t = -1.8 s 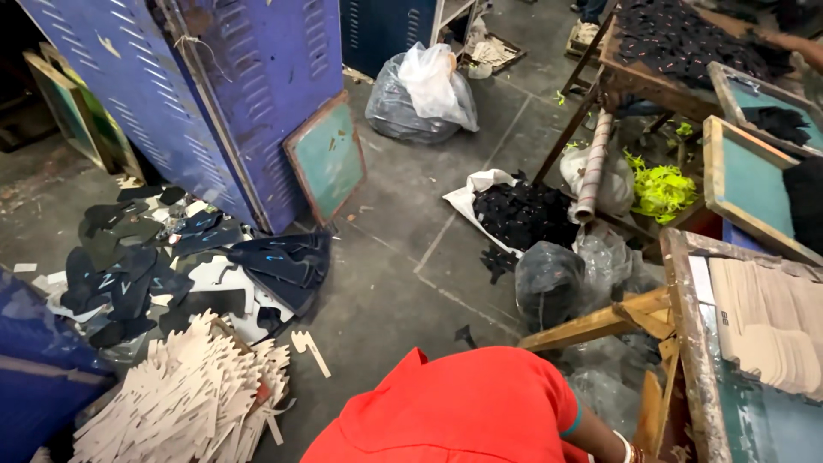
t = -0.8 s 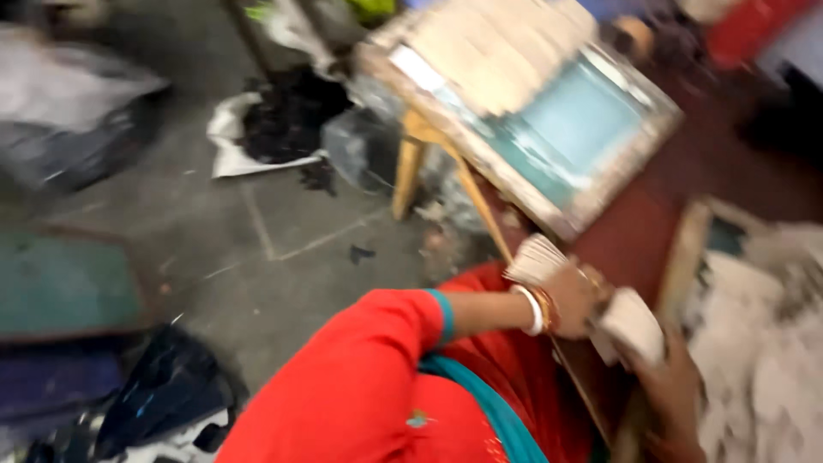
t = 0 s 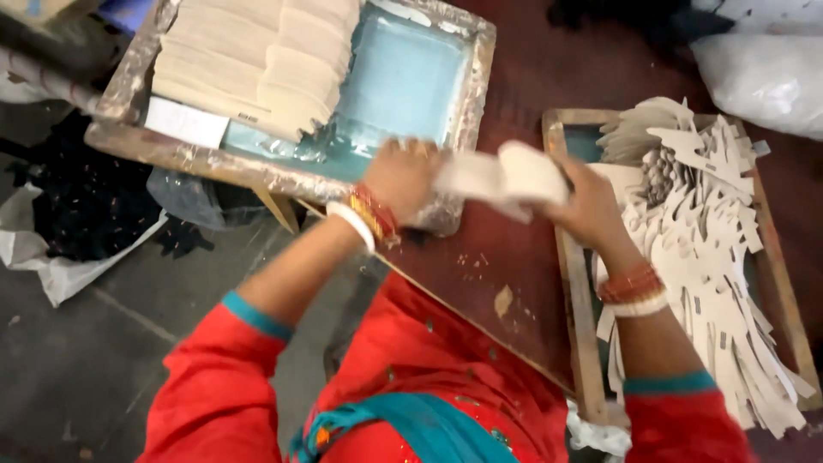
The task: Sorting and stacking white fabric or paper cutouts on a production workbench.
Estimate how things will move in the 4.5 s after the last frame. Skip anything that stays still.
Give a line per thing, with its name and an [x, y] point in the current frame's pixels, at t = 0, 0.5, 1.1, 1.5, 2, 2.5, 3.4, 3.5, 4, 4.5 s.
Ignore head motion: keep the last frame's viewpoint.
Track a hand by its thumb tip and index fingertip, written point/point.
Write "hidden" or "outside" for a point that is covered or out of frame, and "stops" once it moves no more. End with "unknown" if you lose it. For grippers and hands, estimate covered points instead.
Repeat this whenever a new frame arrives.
thick stack of beige cutouts: [495, 177] [451, 25] [425, 13] [434, 23] [437, 29] [470, 66] stops
fanned bunch of white cutouts: hidden hidden hidden hidden hidden hidden hidden hidden [531, 322] [507, 316]
left hand: [426, 179]/[445, 145] [406, 27]/[413, 5] [437, 55]/[434, 13] [438, 59]/[438, 25] [429, 70]/[422, 24] [503, 329]/[511, 323] [511, 332]/[518, 328] [513, 329]/[519, 326] [543, 312]/[543, 328] [510, 288]/[503, 315]
right hand: [518, 203]/[542, 156] [471, 50]/[491, 11] [451, 47]/outside [463, 46]/outside [710, 201]/[726, 181] [664, 377]/[665, 365] [624, 337]/[644, 328] [624, 337]/[642, 331] [676, 362]/[675, 348] [764, 379]/[773, 379]

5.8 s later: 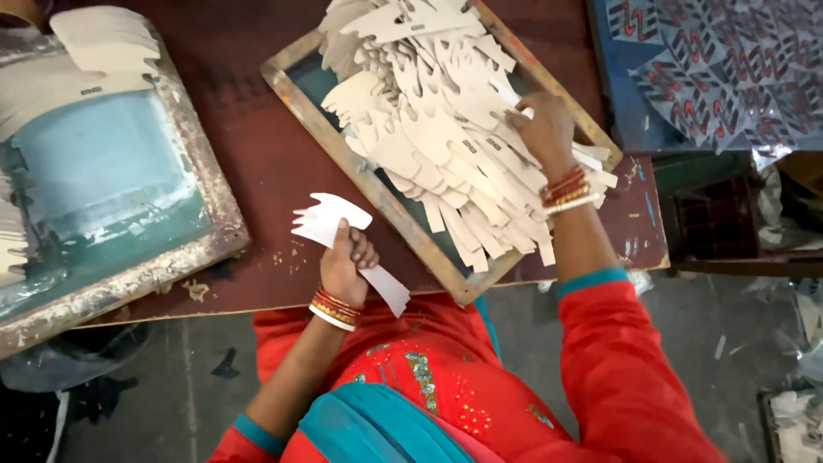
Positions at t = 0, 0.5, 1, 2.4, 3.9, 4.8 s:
fanned bunch of white cutouts: [350, 244] [358, 239] [359, 244] [366, 246] [335, 240] [331, 240]
left hand: [343, 220]/[354, 241] [354, 217]/[369, 231] [360, 221]/[369, 240] [378, 224]/[387, 230] [325, 219]/[334, 231] [322, 221]/[335, 233]
right hand: [506, 117]/[516, 112] [452, 175]/[447, 167] [447, 150]/[450, 133] [422, 208]/[427, 196] [513, 84]/[516, 76] [502, 99]/[511, 92]

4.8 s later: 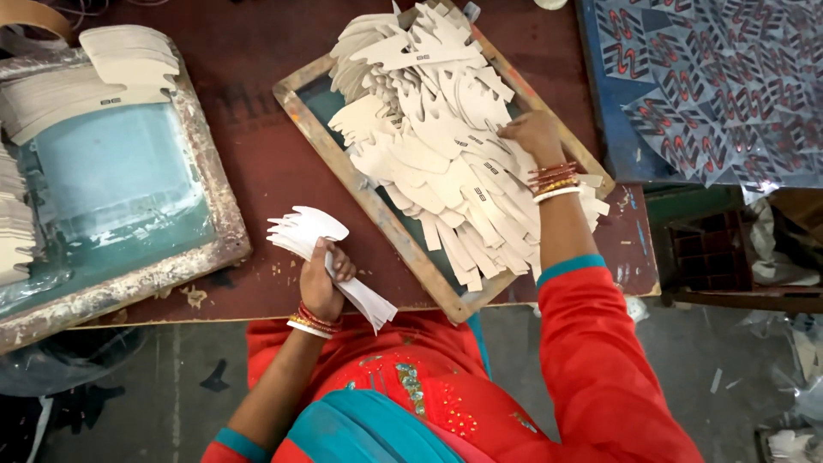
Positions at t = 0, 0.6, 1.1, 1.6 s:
right hand: [498, 131]/[505, 125] [503, 95]/[506, 93] [474, 143]/[481, 134] [506, 105]/[505, 102]

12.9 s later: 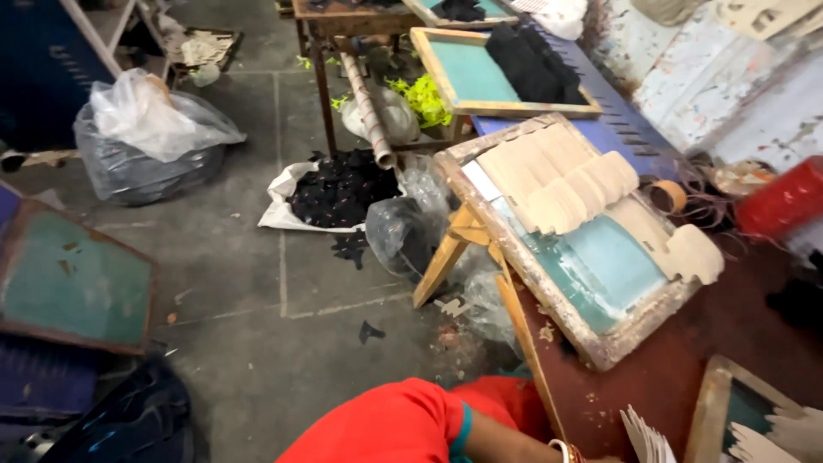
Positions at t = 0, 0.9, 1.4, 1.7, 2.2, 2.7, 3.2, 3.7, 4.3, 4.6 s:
fanned bunch of white cutouts: hidden hidden [644, 461] outside outside stops

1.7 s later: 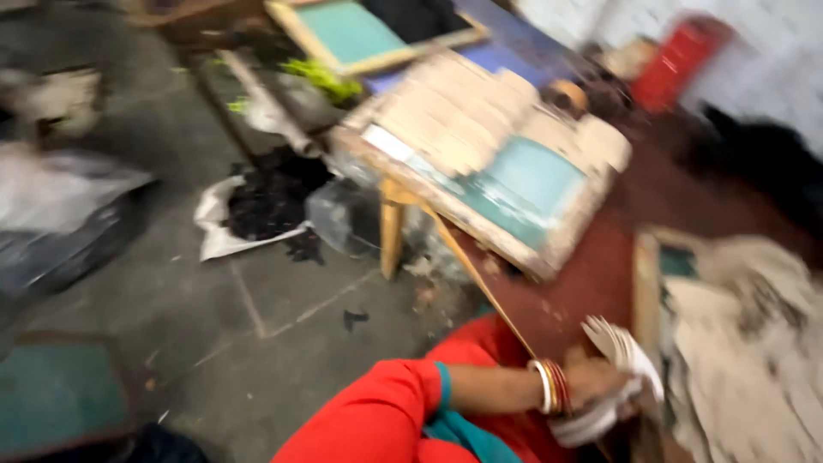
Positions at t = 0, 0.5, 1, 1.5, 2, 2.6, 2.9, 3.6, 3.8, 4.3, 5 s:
fanned bunch of white cutouts: [620, 379] [606, 397] [608, 398] [603, 395] [605, 395] [605, 395] [604, 396] [604, 392] [600, 398] [616, 415] [612, 397]
left hand: [641, 378]/[647, 394] [615, 394]/[626, 398] [623, 395]/[632, 398] [618, 392]/[625, 397] [618, 393]/[627, 399] [618, 393]/[625, 398] [618, 392]/[626, 398] [617, 392]/[625, 397] [610, 393]/[623, 402] [621, 417]/[632, 422] [624, 401]/[632, 405]

